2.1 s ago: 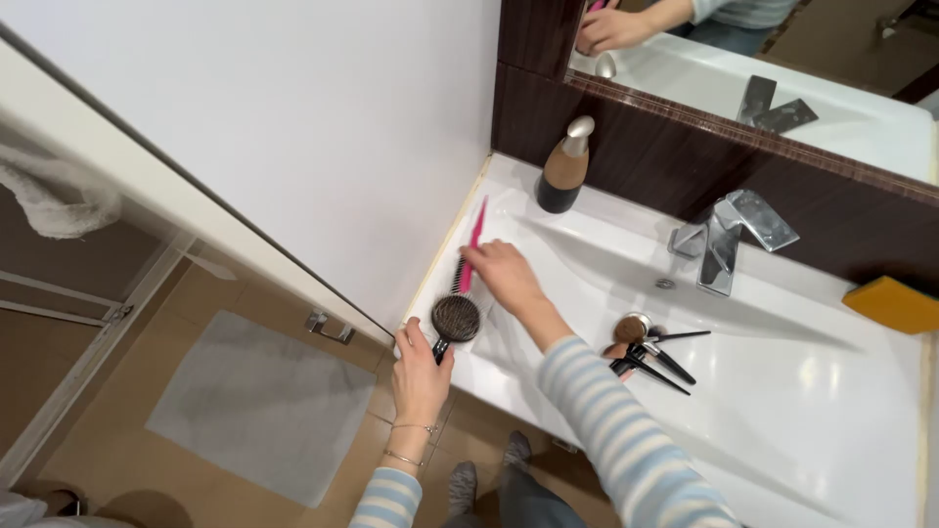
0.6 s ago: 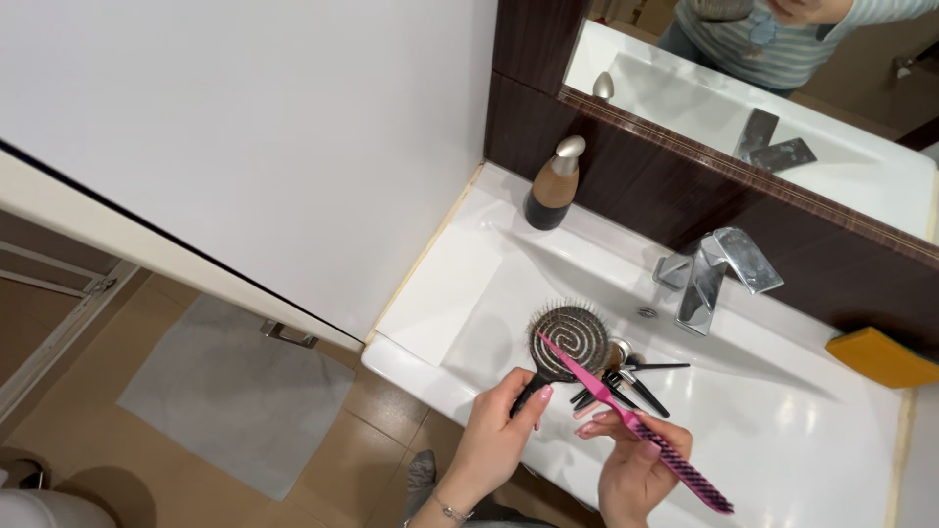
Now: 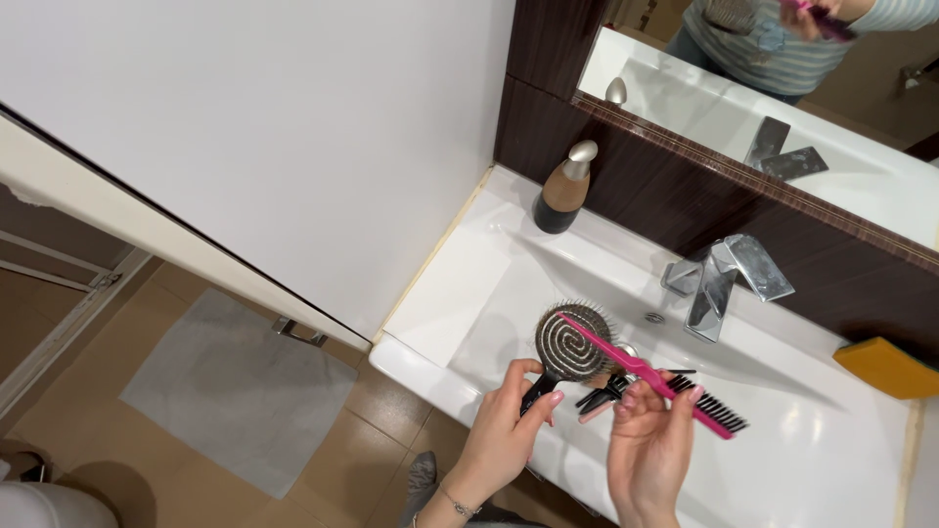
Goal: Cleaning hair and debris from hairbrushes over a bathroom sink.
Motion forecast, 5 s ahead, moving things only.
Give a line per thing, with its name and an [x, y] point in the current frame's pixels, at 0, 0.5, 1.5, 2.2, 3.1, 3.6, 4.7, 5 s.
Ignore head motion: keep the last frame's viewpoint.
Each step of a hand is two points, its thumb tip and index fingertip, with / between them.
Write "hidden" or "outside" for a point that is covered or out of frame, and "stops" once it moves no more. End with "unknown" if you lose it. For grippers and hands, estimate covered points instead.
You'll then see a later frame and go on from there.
black round spiral hairbrush: [565, 353] [551, 344] [561, 326] [546, 335] [567, 327] [574, 326] [583, 324] [592, 328]
pink teasing brush with black bristles: [656, 380] [800, 429] [593, 397] [589, 401] [611, 397] [612, 398] [622, 405] [630, 410]
left hand: [553, 394]/[547, 373] [538, 380]/[528, 365] [528, 312]/[526, 340] [486, 252]/[500, 275] [527, 309]/[521, 342] [535, 321]/[523, 324] [564, 339]/[565, 373] [523, 333]/[523, 341]
right hand: [697, 393]/[658, 372] [892, 480]/[847, 412] [561, 389]/[566, 395] [559, 394]/[566, 406] [576, 389]/[574, 384] [582, 387]/[588, 407] [589, 386]/[589, 380] [599, 390]/[593, 378]

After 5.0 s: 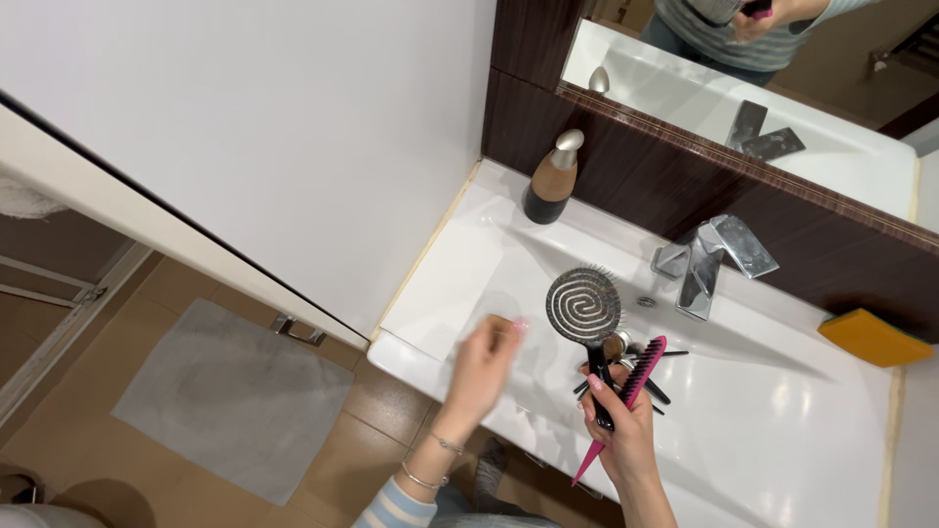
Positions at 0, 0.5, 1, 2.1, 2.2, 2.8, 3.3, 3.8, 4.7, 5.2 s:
black round spiral hairbrush: [587, 320] [588, 324] [590, 325] [570, 341] [572, 340] [567, 354] [569, 342] [589, 339] [570, 349] [589, 337]
pink teasing brush with black bristles: [627, 399] [632, 403] [637, 403] [628, 401] [629, 400] [611, 405] [625, 401] [649, 404] [639, 409] [651, 403]
left hand: [519, 327]/[520, 335] [545, 321]/[543, 356] [497, 294]/[508, 326] [511, 260]/[522, 274] [487, 249]/[496, 267] [564, 298]/[532, 319] [540, 281]/[560, 270] [466, 260]/[472, 275] [563, 288]/[561, 295] [487, 258]/[500, 263]
right hand: [596, 380]/[589, 369] [602, 387]/[587, 374] [601, 387]/[590, 372] [586, 403]/[585, 391] [587, 402]/[587, 391] [592, 412]/[595, 391] [595, 399]/[601, 382] [607, 398]/[607, 392] [593, 407]/[589, 405] [608, 398]/[607, 392]

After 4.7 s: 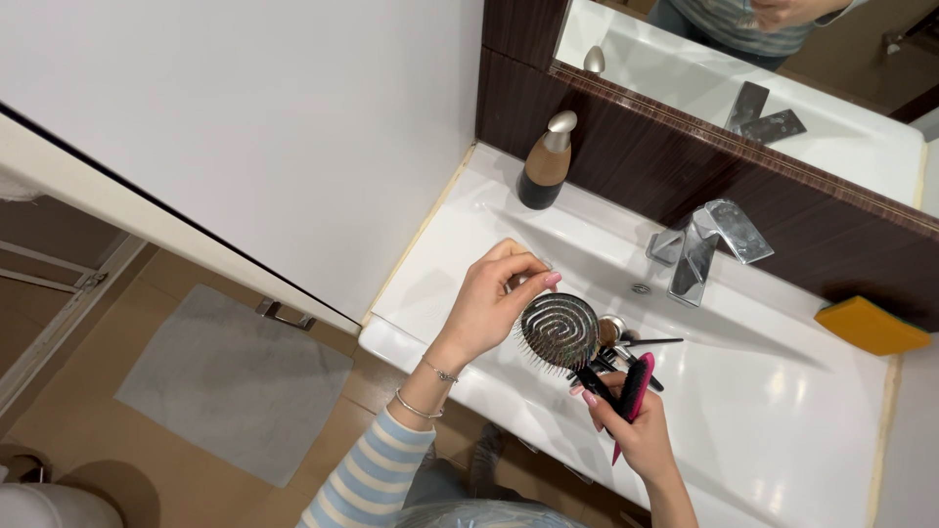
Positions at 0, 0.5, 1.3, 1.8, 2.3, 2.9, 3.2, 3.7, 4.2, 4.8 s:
black round spiral hairbrush: [566, 340] [586, 329] [586, 327] [586, 323] [616, 314] [602, 314] [600, 308] [454, 264] [441, 255] [441, 255]
pink teasing brush with black bristles: [635, 400] [648, 395] [644, 395] [644, 391] [654, 388] [638, 392] [639, 387] [471, 318] [435, 316] [398, 253]
left hand: [555, 280]/[553, 286] [478, 249]/[491, 255] [544, 303]/[529, 317] [525, 274]/[534, 300] [517, 321]/[513, 320] [565, 321]/[562, 342] [512, 300]/[520, 328] [324, 271]/[362, 293] [306, 247]/[345, 270] [344, 227]/[378, 247]
right hand: [589, 399]/[585, 397] [604, 389]/[604, 384] [604, 388]/[601, 383] [605, 383]/[604, 374] [629, 374]/[614, 365] [620, 378]/[604, 369] [614, 368]/[598, 361] [448, 294]/[452, 297] [420, 287]/[430, 298] [401, 288]/[399, 267]

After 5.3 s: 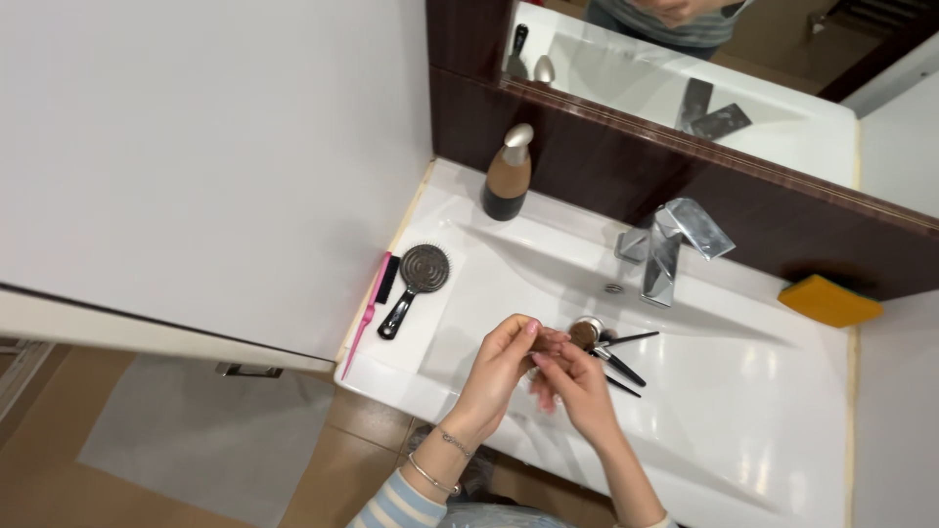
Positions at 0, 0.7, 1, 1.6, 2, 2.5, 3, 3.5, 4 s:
left hand: [533, 324]/[550, 339] [565, 356]/[559, 336] [588, 354]/[591, 332] [576, 355]/[572, 354] [566, 373]/[565, 373] [572, 344]/[590, 331] [578, 358]/[566, 384] [573, 349]/[571, 373] [574, 350]/[582, 350]
right hand: [540, 360]/[530, 359] [586, 376]/[577, 365] [621, 361]/[608, 350] [599, 361]/[583, 356] [556, 398]/[551, 361] [600, 357]/[597, 346] [603, 359]/[600, 348] [585, 360]/[581, 356] [580, 360]/[576, 352]

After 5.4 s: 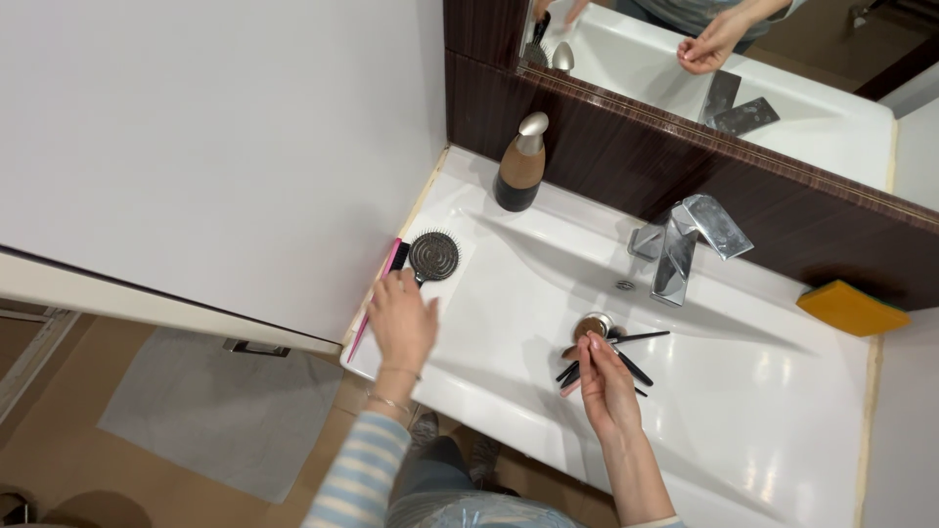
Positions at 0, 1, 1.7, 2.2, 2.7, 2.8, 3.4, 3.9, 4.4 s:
black round spiral hairbrush: [428, 264] [563, 332] [560, 341] [563, 347] [563, 343] [558, 344] [587, 329] [600, 324] [603, 320]
left hand: [436, 302]/[410, 274] [577, 359]/[548, 298] [557, 314]/[551, 288] [531, 285]/[589, 297] [515, 267]/[538, 295] [492, 262]/[512, 289] [577, 336]/[566, 344] [541, 310]/[538, 338] [573, 343]/[555, 380]
right hand: [594, 346]/[592, 333] [542, 348]/[537, 362] [539, 368]/[538, 383] [547, 367]/[555, 392] [541, 365]/[546, 401] [542, 366]/[550, 395] [565, 356]/[564, 381] [564, 340]/[560, 392] [571, 335]/[574, 383]

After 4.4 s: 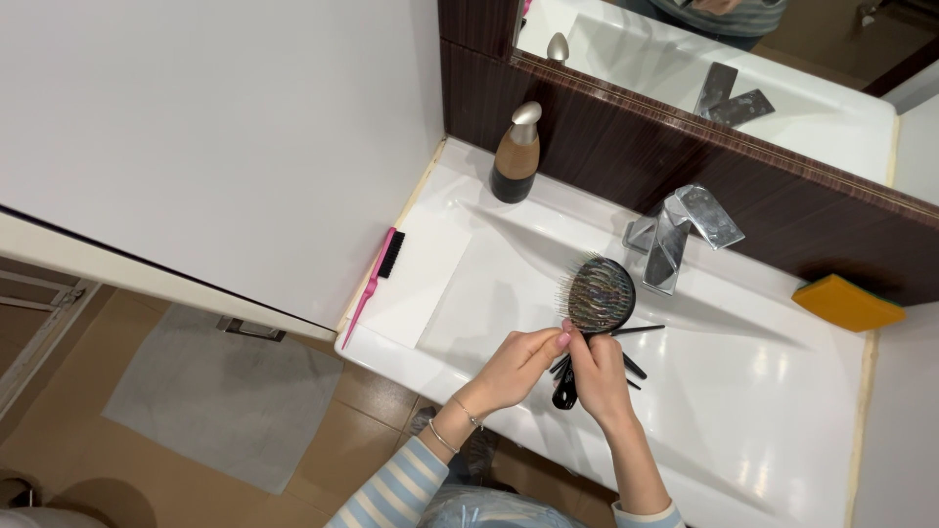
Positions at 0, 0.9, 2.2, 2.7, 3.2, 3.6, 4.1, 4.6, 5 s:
black round spiral hairbrush: [596, 309] [599, 315] [604, 323] [599, 334] [600, 336] [609, 333] stops
left hand: [566, 332]/[548, 368] [387, 224]/[414, 251] [531, 288]/[529, 318] [549, 318]/[552, 325] [559, 326]/[558, 331] [548, 326]/[552, 335] [525, 265]/[532, 270] [455, 249]/[469, 250] [529, 280]/[541, 293]
right hand: [565, 326]/[568, 373] [569, 326]/[565, 358] [572, 342]/[555, 357] [571, 355]/[561, 354] stops

